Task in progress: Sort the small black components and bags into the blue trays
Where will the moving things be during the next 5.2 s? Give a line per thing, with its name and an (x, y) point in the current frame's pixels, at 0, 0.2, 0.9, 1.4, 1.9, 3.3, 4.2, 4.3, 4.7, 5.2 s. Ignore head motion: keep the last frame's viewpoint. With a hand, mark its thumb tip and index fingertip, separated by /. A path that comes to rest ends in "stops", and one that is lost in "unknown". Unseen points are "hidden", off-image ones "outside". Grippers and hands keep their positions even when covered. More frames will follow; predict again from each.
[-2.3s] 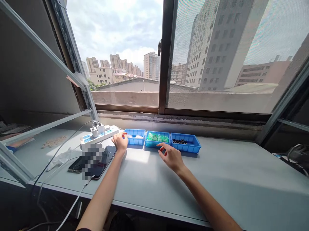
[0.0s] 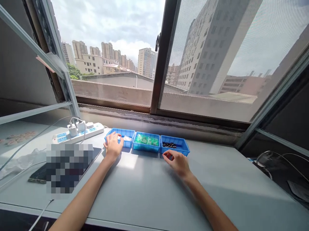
blue plastic tray: (175, 146) (175, 146) (175, 146) (173, 146) (177, 163) (174, 164) (177, 163) (176, 162) (176, 161) (174, 159)
pile of small black components: (169, 145) (169, 145) (169, 145) (169, 145) (179, 161) (175, 169) (174, 168) (174, 168) (172, 170) (171, 169)
left hand: (121, 138)/(122, 138) (127, 138)/(127, 137) (143, 160)/(139, 160) (142, 157)/(141, 160) (177, 174)/(177, 165) (180, 185)/(175, 154) (179, 179)/(172, 158) (179, 178)/(173, 158) (178, 177)/(174, 159) (175, 173)/(173, 159)
right hand: (165, 155)/(164, 158) (155, 169)/(155, 171) (157, 168)/(156, 170) (170, 149)/(171, 149) (179, 147)/(179, 150) (173, 156)/(169, 143) (182, 167)/(189, 147) (177, 178)/(193, 157) (174, 180)/(184, 162) (176, 178)/(178, 162)

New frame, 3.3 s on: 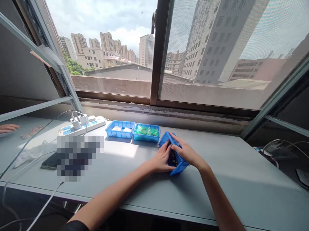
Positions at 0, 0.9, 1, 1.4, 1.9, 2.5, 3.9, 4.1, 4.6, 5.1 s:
blue plastic tray: (173, 153) (175, 152) (174, 151) (174, 151) (171, 148) (177, 143) (178, 134) (176, 136) (174, 137) (172, 136)
blue plastic tray: (147, 133) (147, 133) (147, 133) (147, 133) (147, 133) (147, 133) (147, 133) (147, 133) (146, 134) (140, 143)
pile of small black components: (172, 158) (171, 156) (171, 156) (170, 158) (168, 157) (166, 155) stops
bunch of green plastic bags: (147, 130) (147, 130) (147, 130) (147, 130) (147, 130) (147, 130) (147, 130) (147, 130) (142, 131) (138, 139)
left hand: (178, 172)/(174, 144) (177, 167)/(172, 147) (177, 165)/(172, 147) (176, 164)/(173, 149) (173, 161)/(172, 148) (175, 159)/(171, 144) (158, 140)/(158, 137) (158, 141)/(157, 138) (156, 136)/(156, 138) (152, 153)/(153, 156)
right hand: (171, 146)/(167, 133) (178, 155)/(187, 137) (174, 165)/(190, 146) (171, 168)/(181, 151) (173, 165)/(176, 151) (178, 159)/(185, 143) (189, 132)/(188, 130) (185, 135)/(187, 133) (184, 136)/(185, 133) (186, 135)/(184, 131)

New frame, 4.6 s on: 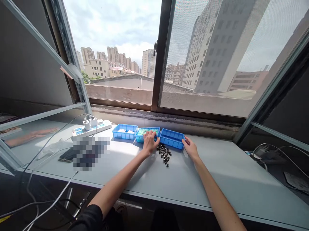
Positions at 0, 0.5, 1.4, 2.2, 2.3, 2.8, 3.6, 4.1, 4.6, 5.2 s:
blue plastic tray: (147, 135) (143, 142) (149, 158) (147, 158) (147, 158) (147, 158) (150, 158) (154, 154) (150, 153) (163, 137)
bunch of green plastic bags: (144, 133) (141, 138) (147, 154) (147, 156) (147, 156) (147, 156) (150, 156) (154, 153) (143, 159) (150, 159)
left hand: (157, 138)/(157, 139) (152, 150)/(153, 152) (156, 172)/(155, 172) (151, 168)/(153, 168) (152, 168)/(152, 169) (157, 174)/(154, 171) (159, 174)/(158, 174) (154, 178)/(159, 163) (144, 159)/(145, 151) (143, 159)/(144, 150)
right hand: (182, 139)/(183, 136) (183, 138)/(182, 135) (181, 139)/(178, 142) (174, 142)/(173, 139) (171, 145)/(169, 141) (173, 140)/(170, 142) (167, 169)/(173, 161) (155, 166)/(171, 157) (153, 168)/(156, 160) (164, 155)/(176, 143)

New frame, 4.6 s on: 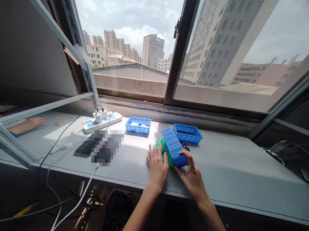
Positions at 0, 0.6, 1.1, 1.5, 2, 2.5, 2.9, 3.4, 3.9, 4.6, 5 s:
blue plastic tray: (174, 148) (189, 132) (168, 120) (158, 120) (159, 127) (162, 128) stops
bunch of green plastic bags: (162, 153) (169, 154) stops
single green plastic bag: hidden (197, 171) (197, 171) (197, 171) (197, 171) (197, 171) (197, 171) (197, 171) (197, 171) (196, 167) (179, 140)
left hand: (164, 153)/(162, 145) (165, 154)/(164, 145) (169, 127)/(171, 128) (160, 129)/(170, 127) (162, 131)/(170, 129) (164, 131)/(168, 133) (164, 132)/(168, 136) (162, 132)/(167, 136) (165, 129)/(168, 131) (153, 123)/(152, 122) (151, 124)/(148, 125)
right hand: (177, 164)/(179, 154) (192, 151)/(203, 138) (188, 124)/(189, 116) (193, 135)/(189, 133) (194, 136)/(188, 135) (197, 136)/(189, 135) (199, 137)/(190, 135) (198, 137)/(190, 135) (189, 142)/(187, 136) (190, 176)/(186, 169) (180, 142)/(175, 135)

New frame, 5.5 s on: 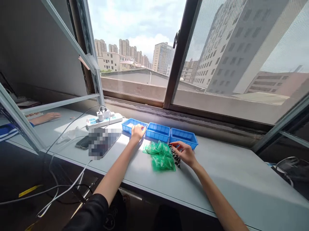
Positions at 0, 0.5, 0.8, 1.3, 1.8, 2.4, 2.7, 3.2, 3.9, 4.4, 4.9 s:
blue plastic tray: (134, 127) (134, 127) (134, 127) (134, 127) (134, 127) (133, 127) (131, 124) (157, 128) (143, 145) (144, 134) (143, 126)
clear bags of small parts: (134, 125) (134, 125) (134, 125) (134, 125) (134, 125) (130, 126) (136, 126) (156, 127) (135, 149) (131, 147) (137, 146)
left hand: (145, 127)/(145, 129) (151, 135)/(157, 135) (148, 137)/(157, 135) (147, 135)/(157, 133) (150, 131)/(156, 125) (140, 133)/(141, 132) (139, 125)/(139, 124) (161, 141)/(161, 142) (138, 149)/(137, 142) (138, 151)/(138, 144) (142, 152)/(137, 141)
right hand: (172, 146)/(170, 145) (183, 144)/(182, 139) (184, 144)/(181, 139) (184, 144)/(181, 139) (184, 144)/(182, 137) (189, 140)/(189, 136) (189, 139)/(188, 136) (175, 141)/(172, 132) (142, 160)/(143, 143) (145, 150)/(145, 134) unknown

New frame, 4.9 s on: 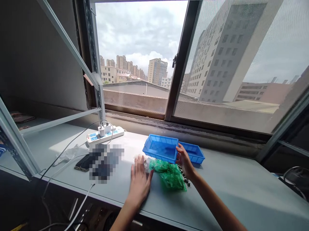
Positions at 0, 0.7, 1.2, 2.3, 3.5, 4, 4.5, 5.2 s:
blue plastic tray: (150, 140) (148, 130) (139, 139) (143, 139) stops
clear bags of small parts: (146, 164) (161, 165) stops
single small black component: hidden hidden hidden hidden (187, 154) (182, 156) (182, 157) (196, 150)
left hand: (150, 169)/(143, 156) (154, 135)/(159, 129) (142, 145)/(150, 139) (169, 187)/(170, 165) (183, 159)/(184, 153) (182, 160)/(182, 158) (180, 157)/(181, 156) (179, 158)/(177, 159)

